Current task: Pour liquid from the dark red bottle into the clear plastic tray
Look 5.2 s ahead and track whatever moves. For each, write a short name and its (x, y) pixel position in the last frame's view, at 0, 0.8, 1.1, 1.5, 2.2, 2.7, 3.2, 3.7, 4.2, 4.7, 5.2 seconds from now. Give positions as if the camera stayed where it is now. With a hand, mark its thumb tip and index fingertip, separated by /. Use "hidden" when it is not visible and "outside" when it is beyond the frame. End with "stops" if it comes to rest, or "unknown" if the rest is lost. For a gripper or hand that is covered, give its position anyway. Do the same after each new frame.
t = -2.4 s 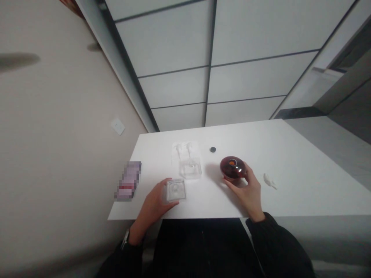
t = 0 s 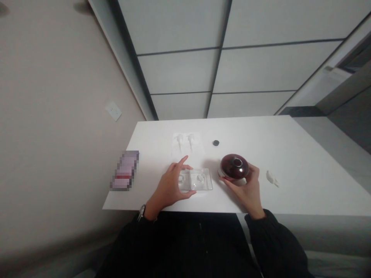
dark red bottle: (234, 168) (225, 171) (223, 169) (225, 168) (227, 165) (227, 166) (227, 164) (228, 164) (229, 164) (229, 163) (232, 161)
right hand: (222, 176)/(241, 162) (231, 173)/(228, 162) (231, 172)/(224, 162) (232, 171)/(222, 162) (236, 169)/(222, 162) (236, 169)/(222, 162) (236, 168)/(222, 162) (236, 167)/(224, 160) (236, 167)/(224, 161) (239, 167)/(225, 161) (240, 165)/(226, 158)

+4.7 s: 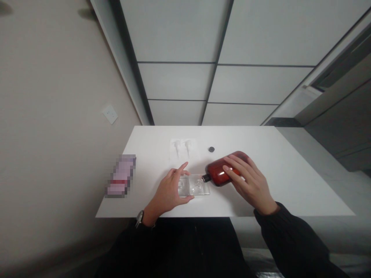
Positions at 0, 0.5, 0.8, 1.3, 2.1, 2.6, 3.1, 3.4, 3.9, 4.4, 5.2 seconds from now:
dark red bottle: (225, 169) (228, 168) (229, 167) (231, 165) (233, 165) (230, 165) (230, 166) (229, 165) (230, 164) (232, 162) (227, 165)
right hand: (233, 173)/(222, 167) (235, 171)/(223, 165) (236, 170)/(224, 165) (237, 169)/(228, 164) (238, 168)/(229, 163) (237, 169)/(224, 165) (236, 170)/(224, 164) (235, 169)/(222, 164) (237, 168)/(222, 163) (239, 166)/(223, 163) (233, 169)/(219, 165)

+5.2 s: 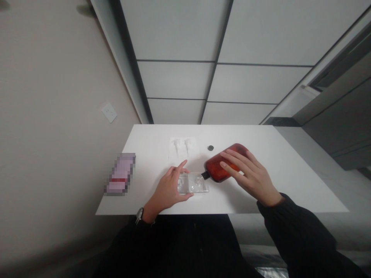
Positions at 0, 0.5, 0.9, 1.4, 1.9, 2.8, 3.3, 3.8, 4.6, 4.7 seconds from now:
dark red bottle: (226, 163) (224, 163) (226, 162) (226, 161) (226, 161) (222, 162) (222, 161) (220, 162) (217, 165) (218, 165)
right hand: (232, 167)/(218, 162) (230, 167)/(217, 165) (232, 165)/(218, 164) (233, 164)/(218, 163) (234, 162)/(218, 163) (232, 164)/(211, 165) (232, 163)/(212, 164) (231, 164)/(210, 165) (227, 168)/(209, 168) (227, 168)/(209, 168)

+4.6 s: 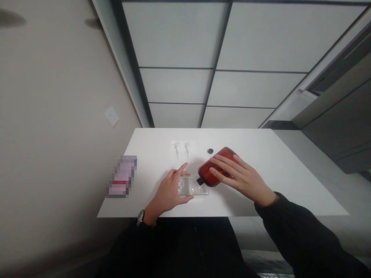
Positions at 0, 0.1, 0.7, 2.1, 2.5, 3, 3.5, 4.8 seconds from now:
dark red bottle: (217, 168) (218, 167) (222, 174) (225, 176) (216, 166) stops
clear square plastic container: (184, 185) (184, 185) (185, 185) (185, 172) (180, 171) stops
clear square plastic container: (199, 185) (199, 185) (199, 185) (198, 173) (196, 170) stops
small black bottle cap: (210, 151) (210, 151) (210, 151) (210, 151) (210, 151) (225, 151) (232, 154) (219, 157)
left hand: (190, 197)/(188, 163) (190, 197)/(188, 163) (190, 196)/(187, 163) (192, 180)/(190, 155) (192, 181)/(187, 148) (166, 141)/(165, 136) (169, 143)/(169, 136) (201, 145)/(204, 142)
right hand: (227, 170)/(209, 170) (227, 170)/(209, 170) (225, 176)/(218, 167) (217, 184)/(227, 167) (230, 168)/(228, 155) (223, 147)/(219, 148) (227, 154)/(224, 148) (215, 159)/(228, 156)

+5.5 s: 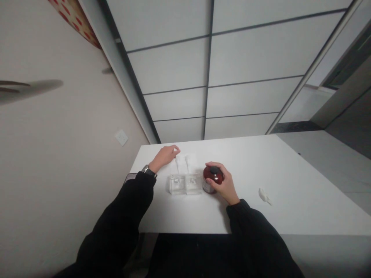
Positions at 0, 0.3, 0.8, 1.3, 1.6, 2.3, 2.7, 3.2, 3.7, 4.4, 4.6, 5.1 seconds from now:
white pump head: (176, 158) (176, 162) (169, 163) (172, 172) (175, 177) stops
left hand: (181, 150)/(182, 151) (183, 157)/(179, 156) (172, 166)/(170, 158) (175, 176)/(174, 169) (177, 179)/(178, 174) (184, 189)/(175, 176) (184, 189)/(181, 178) (184, 190)/(179, 177) (184, 190)/(179, 176) (184, 189)/(181, 179) (183, 189)/(179, 176) (182, 186)/(177, 176)

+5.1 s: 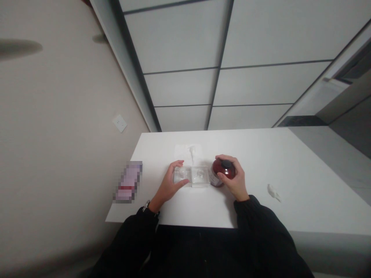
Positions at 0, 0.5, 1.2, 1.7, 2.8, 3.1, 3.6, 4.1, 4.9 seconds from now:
clear square plastic container: (183, 176) (183, 176) (185, 177) (183, 176) (182, 175) (183, 175) (184, 177) (186, 175) (190, 176)
white pump head: (192, 151) (192, 151) (192, 151) (192, 151) (193, 145) (203, 141) (204, 155) (200, 166) hidden
left hand: (188, 179)/(182, 168) (186, 175)/(183, 169) (185, 174)/(184, 170) (184, 175)/(184, 170) (185, 177)/(184, 171) (191, 181)/(184, 171) (192, 184)/(184, 163) (195, 186)/(183, 152) (198, 185)/(194, 150)
right hand: (216, 171)/(219, 159) (216, 171)/(220, 159) (216, 171)/(219, 159) (244, 151)/(236, 141) (196, 146)/(194, 141) (204, 145)/(203, 137) (207, 160)/(202, 152) (206, 171)/(196, 163) (199, 176)/(194, 165)

